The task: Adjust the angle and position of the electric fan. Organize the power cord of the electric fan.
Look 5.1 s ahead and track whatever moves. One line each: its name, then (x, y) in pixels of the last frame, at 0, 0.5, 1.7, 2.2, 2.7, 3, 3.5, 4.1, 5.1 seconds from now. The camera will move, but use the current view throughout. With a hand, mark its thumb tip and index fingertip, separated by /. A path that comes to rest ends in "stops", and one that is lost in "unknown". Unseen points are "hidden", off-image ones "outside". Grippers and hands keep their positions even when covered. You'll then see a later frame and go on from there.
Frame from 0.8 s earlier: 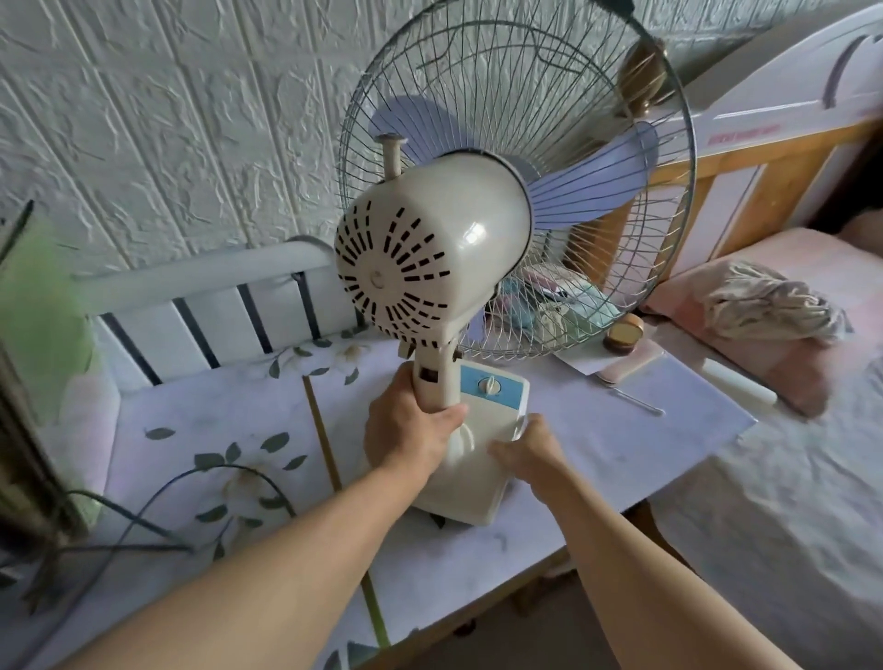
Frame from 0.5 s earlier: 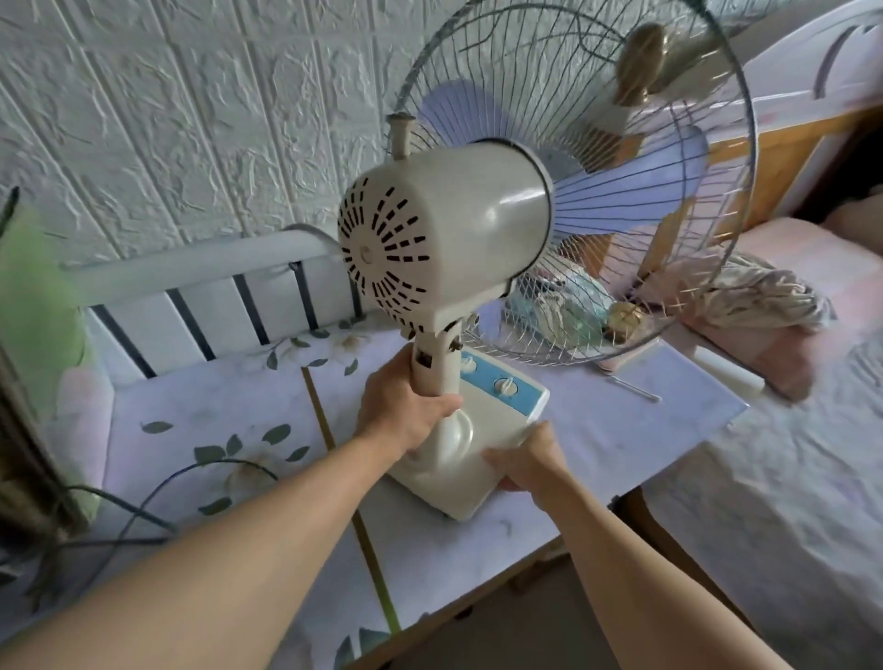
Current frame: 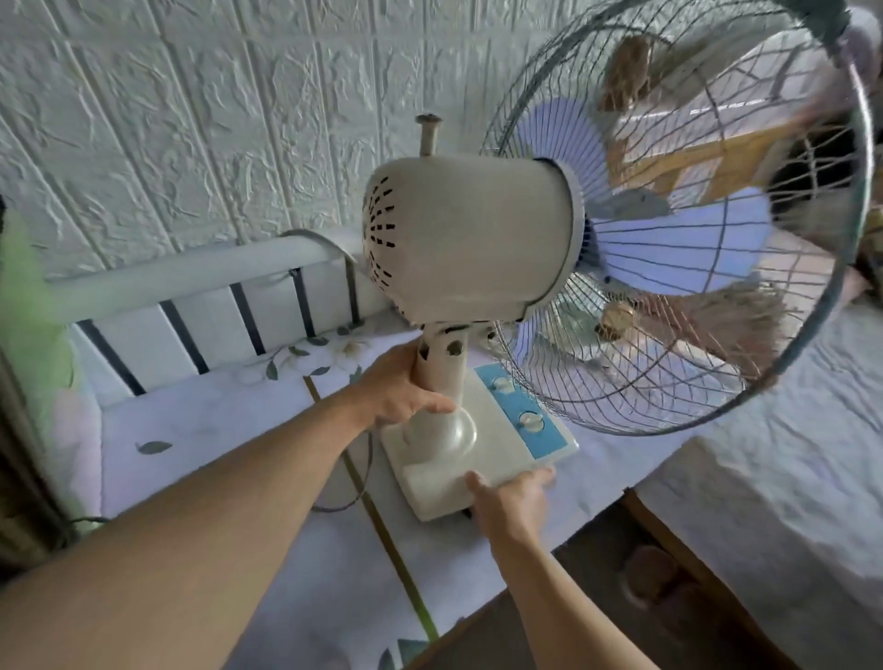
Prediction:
gray fan power cord: (345, 506) (345, 506) (345, 506) (352, 416) (291, 416) (89, 419) hidden hidden hidden
left hand: (461, 411)/(451, 366) (449, 397)/(408, 376) (443, 363)/(433, 341) (352, 422)/(354, 396) (316, 415)/(318, 435) (191, 421)/(198, 436) outside unknown
right hand: (470, 474)/(532, 468) (529, 446)/(547, 437) (503, 454)/(554, 460) (443, 476)/(506, 448) (377, 484)/(419, 451) (287, 438)/(311, 390) (283, 373)/(298, 387) outside unknown

